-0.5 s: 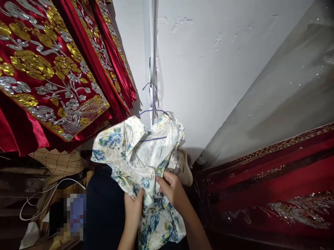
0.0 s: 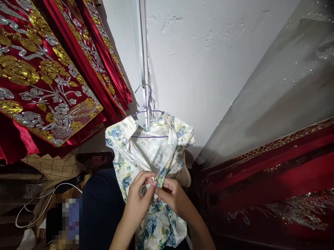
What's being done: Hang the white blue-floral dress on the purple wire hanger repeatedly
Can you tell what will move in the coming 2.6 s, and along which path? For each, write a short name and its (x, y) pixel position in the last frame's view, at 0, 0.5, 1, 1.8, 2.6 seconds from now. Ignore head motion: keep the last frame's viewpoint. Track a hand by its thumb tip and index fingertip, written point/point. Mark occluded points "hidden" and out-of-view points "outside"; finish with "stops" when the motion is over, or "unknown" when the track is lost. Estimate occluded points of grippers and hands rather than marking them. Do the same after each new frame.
white blue-floral dress: (152, 179) (150, 180) (152, 179) (147, 183) (157, 185)
purple wire hanger: (149, 122) (149, 122) (149, 122) (149, 122) (157, 125)
left hand: (156, 183)/(157, 178) (152, 177)/(158, 173) (143, 124)/(145, 121) (141, 126)/(138, 118) (143, 123)/(132, 113)
right hand: (153, 191)/(153, 192) (156, 188)/(160, 195) (161, 194)/(170, 201) (150, 130)/(147, 125) (220, 146)/(216, 151)

